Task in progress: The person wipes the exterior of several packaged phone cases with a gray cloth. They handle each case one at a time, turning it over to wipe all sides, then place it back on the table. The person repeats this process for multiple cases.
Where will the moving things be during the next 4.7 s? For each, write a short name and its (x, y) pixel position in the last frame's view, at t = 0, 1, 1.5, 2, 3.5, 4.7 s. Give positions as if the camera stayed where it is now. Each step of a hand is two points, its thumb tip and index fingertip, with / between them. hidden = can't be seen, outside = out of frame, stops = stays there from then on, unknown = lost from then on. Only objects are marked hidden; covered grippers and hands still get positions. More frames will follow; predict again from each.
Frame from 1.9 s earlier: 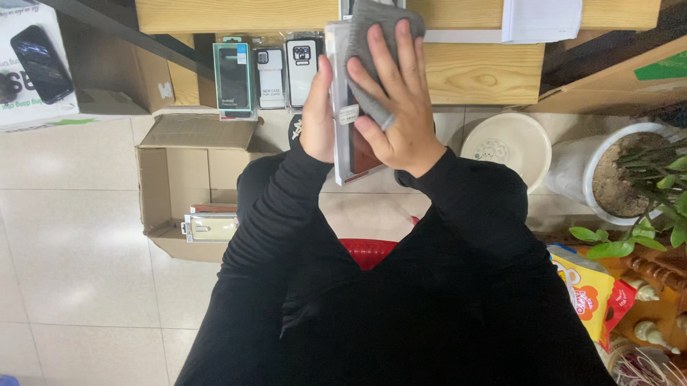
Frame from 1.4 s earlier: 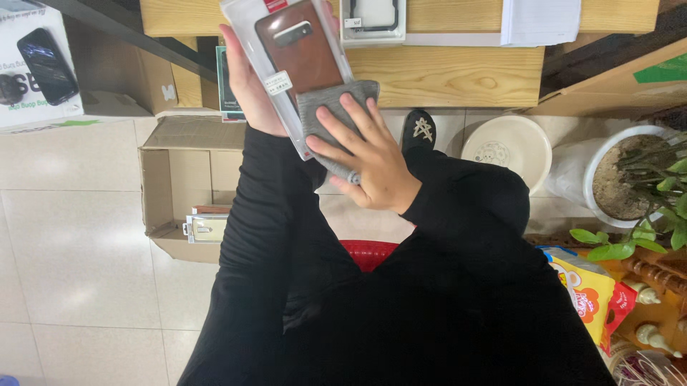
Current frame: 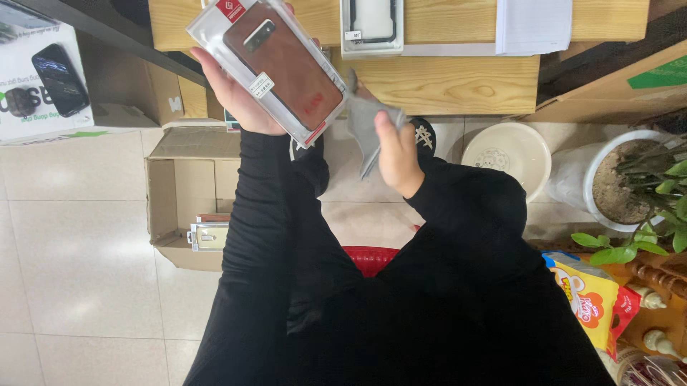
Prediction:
packaged brown leather phone case: (273, 64) (338, 100) (303, 82) (370, 114) (344, 67) (339, 81)
gray cleaning cloth: (371, 124) (379, 127) (389, 149) (427, 86) (419, 85) (354, 118)
left hand: (196, 53)/(251, 7) (298, 52)/(336, 43) (256, 41)/(278, 25) (333, 65)/(355, 47) (360, 79)/(335, 28) (343, 74)/(322, 40)
right hand: (382, 116)/(365, 100) (396, 174)/(366, 126) (445, 125)/(398, 123) (433, 117)/(419, 61) (453, 100)/(442, 79) (351, 160)/(339, 126)

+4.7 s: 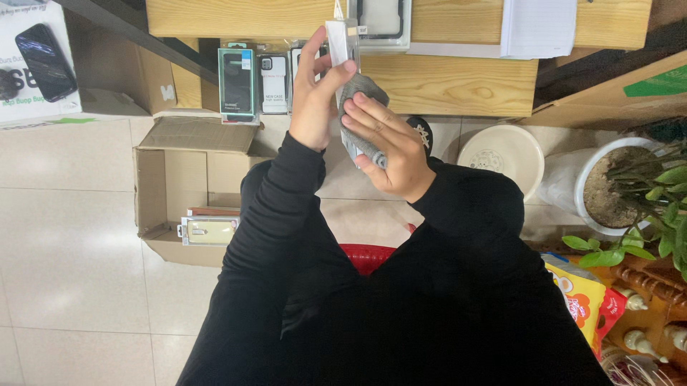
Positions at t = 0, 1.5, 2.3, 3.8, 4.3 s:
packaged brown leather phone case: (346, 77) (365, 81) (296, 58) (292, 72) (273, 63)
gray cleaning cloth: (362, 116) (394, 108) (351, 133) (369, 96) (375, 121)
left hand: (351, 69)/(329, 34) (365, 80)/(334, 26) (261, 30)/(263, 16) (239, 73)/(265, 49) (217, 85)/(233, 37)
right hand: (357, 158)/(346, 123) (396, 142)/(374, 99) (352, 172)/(335, 147) (367, 137)/(357, 98) (405, 127)/(376, 97)

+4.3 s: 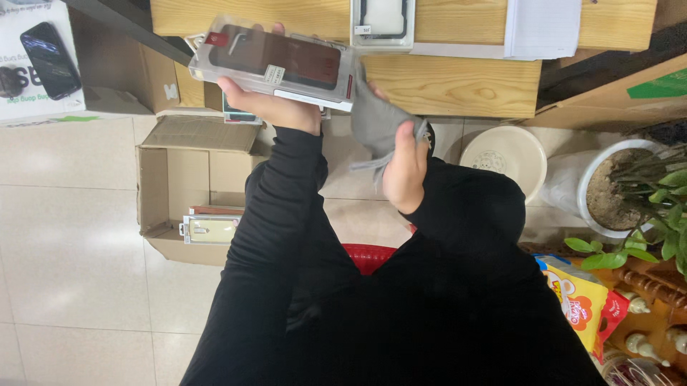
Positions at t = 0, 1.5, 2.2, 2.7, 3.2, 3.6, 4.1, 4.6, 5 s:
packaged brown leather phone case: (276, 62) (276, 69) (311, 86) (332, 91) (328, 52) (321, 67) (373, 108) (380, 117) (377, 108)
gray cleaning cloth: (378, 120) (382, 123) (398, 113) (412, 91) (422, 97) (370, 120) (393, 77) (405, 74) (398, 88)
left hand: (220, 84)/(235, 35) (280, 123)/(190, 69) (314, 147)/(233, 67) (302, 139)/(297, 48) (264, 48)/(293, 12) (298, 48)/(307, 12) (366, 84)/(384, 54) (364, 96)/(391, 72) (355, 117)/(379, 53)
right hand: (407, 126)/(379, 96) (429, 117)/(395, 96) (438, 99)/(400, 77) (442, 91)/(414, 69) (403, 90)/(410, 67) (371, 131)/(363, 98) (380, 158)/(368, 92) (385, 151)/(380, 87) (390, 123)/(409, 62)

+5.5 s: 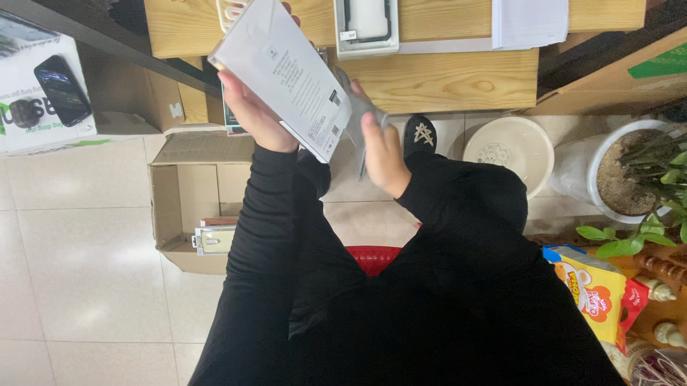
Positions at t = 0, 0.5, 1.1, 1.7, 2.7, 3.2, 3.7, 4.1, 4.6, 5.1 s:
packaged brown leather phone case: (286, 81) (362, 129) (332, 104) (325, 97) (316, 92) (279, 82) (319, 84) (365, 100) (355, 99) (338, 101)
gray cleaning cloth: (360, 123) (379, 63) (334, 133) (396, 110) (318, 157) (336, 131) (388, 106) (387, 94) (389, 93) (406, 80)
left hand: (222, 79)/(258, 17) (340, 85)/(377, 63) (278, 62)/(349, 45) (278, 56)/(333, 36) (257, 55)/(330, 34) (214, 50)/(292, 22) (291, 92)/(292, 28) (364, 158)/(365, 76) (330, 141)/(339, 58) (275, 76)/(327, 52)
right hand: (369, 118)/(357, 91) (361, 129)/(363, 66) (327, 199)/(304, 163) (441, 112)/(442, 97) (316, 217)/(290, 179) (335, 186)/(316, 147) (409, 119)/(414, 146) (388, 140)/(385, 60) (378, 103)/(394, 47) (425, 78)/(400, 39)

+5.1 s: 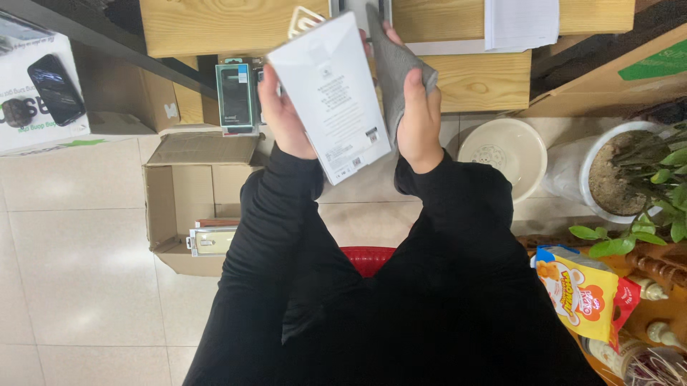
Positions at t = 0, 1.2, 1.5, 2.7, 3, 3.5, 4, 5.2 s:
packaged brown leather phone case: (331, 99) (293, 71) (290, 86) (286, 97) (331, 88) (377, 91) (370, 90) (315, 46)
gray cleaning cloth: (397, 77) (330, 118) (352, 99) (386, 100) (412, 76) (403, 100) (391, 96) (377, 118)
left hand: (268, 73)/(319, 50) (223, 84)/(272, 49) (228, 98)/(277, 64) (218, 138)/(205, 68) (308, 117)/(289, 28) (395, 164)/(363, 46) (384, 158)/(349, 49) (233, 65)/(261, 31)
right hand: (416, 75)/(391, 37) (334, 179)/(317, 127) (358, 139)/(342, 98) (406, 96)/(373, 78) (458, 69)/(427, 48) (424, 116)/(390, 52) (383, 97)/(370, 55) (386, 81)/(380, 63)

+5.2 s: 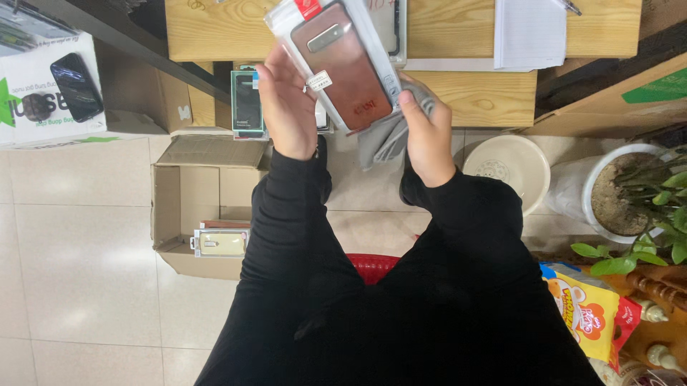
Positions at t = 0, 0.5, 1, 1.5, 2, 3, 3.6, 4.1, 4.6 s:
packaged brown leather phone case: (338, 60) (330, 83) (381, 123) (361, 104) (312, 91) (321, 84) (374, 46) (380, 22) (380, 22)
gray cleaning cloth: (393, 131) (427, 97) (400, 81) (360, 121) (330, 157) (411, 151) (417, 127) (409, 97) (406, 96)
left hand: (260, 74)/(287, 44) (285, 70)/(342, 50) (367, 100)/(402, 90) (320, 80)/(383, 83) (258, 63)/(317, 43) (270, 56)/(328, 36) (346, 70)/(322, 51) (369, 98)/(357, 81) (370, 100)/(359, 87)
right hand: (403, 96)/(398, 79) (457, 78)/(438, 70) (375, 140)/(379, 78) (344, 181)/(324, 134) (322, 210)/(301, 183) (395, 113)/(379, 148) (417, 100)/(404, 111) (407, 66)/(403, 68) (404, 61)/(405, 63)

